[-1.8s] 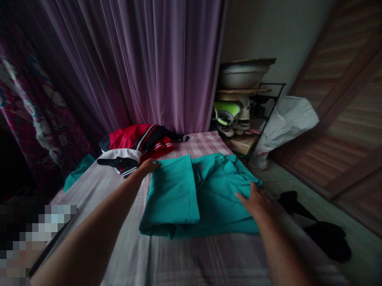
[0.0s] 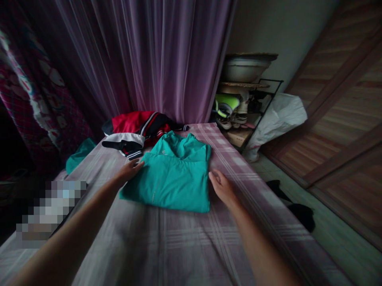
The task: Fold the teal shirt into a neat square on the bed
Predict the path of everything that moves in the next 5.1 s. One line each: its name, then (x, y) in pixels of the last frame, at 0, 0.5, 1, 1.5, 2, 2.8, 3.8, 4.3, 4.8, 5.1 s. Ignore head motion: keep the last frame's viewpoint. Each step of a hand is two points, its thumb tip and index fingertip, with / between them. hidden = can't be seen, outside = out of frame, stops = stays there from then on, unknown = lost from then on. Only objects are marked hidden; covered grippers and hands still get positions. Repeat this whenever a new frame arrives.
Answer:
teal shirt: (173, 175) (175, 182) (180, 184) (177, 184) (177, 185) (178, 187) (180, 187) (181, 190) (179, 185) (180, 198)
right hand: (208, 175)/(209, 171) (214, 192)/(216, 178) (213, 202)/(212, 191) (188, 193)/(189, 179) (183, 183)/(184, 173) (220, 221)/(204, 199) (191, 188)/(190, 176) (224, 225)/(211, 197) (224, 205)/(214, 191) (230, 193)/(224, 182)

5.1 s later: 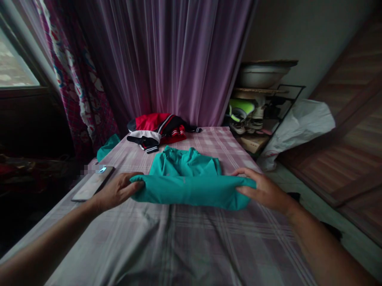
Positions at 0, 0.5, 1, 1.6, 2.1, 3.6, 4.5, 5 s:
teal shirt: (189, 181) (185, 171) (181, 171) (186, 174) stops
left hand: (145, 180)/(142, 187) (165, 148)/(159, 147) (162, 150)/(155, 145) (173, 153)/(172, 149) (178, 158)/(177, 152) (178, 158)/(173, 152) (183, 158)/(181, 152) unknown
right hand: (234, 183)/(229, 175) (210, 155)/(215, 150) (194, 151)/(195, 144) (183, 158)/(186, 153) (197, 162)/(200, 156) (199, 157)/(200, 153) (204, 159)/(205, 155) (191, 142)/(192, 138)

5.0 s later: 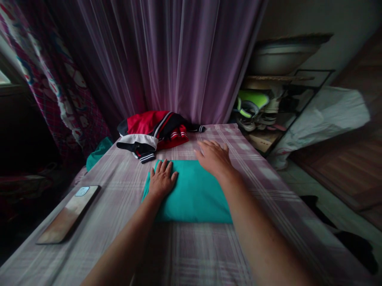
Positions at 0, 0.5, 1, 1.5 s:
right hand: (197, 152)/(197, 146) (186, 163)/(186, 158) (204, 171)/(206, 163) (204, 171)/(206, 163)

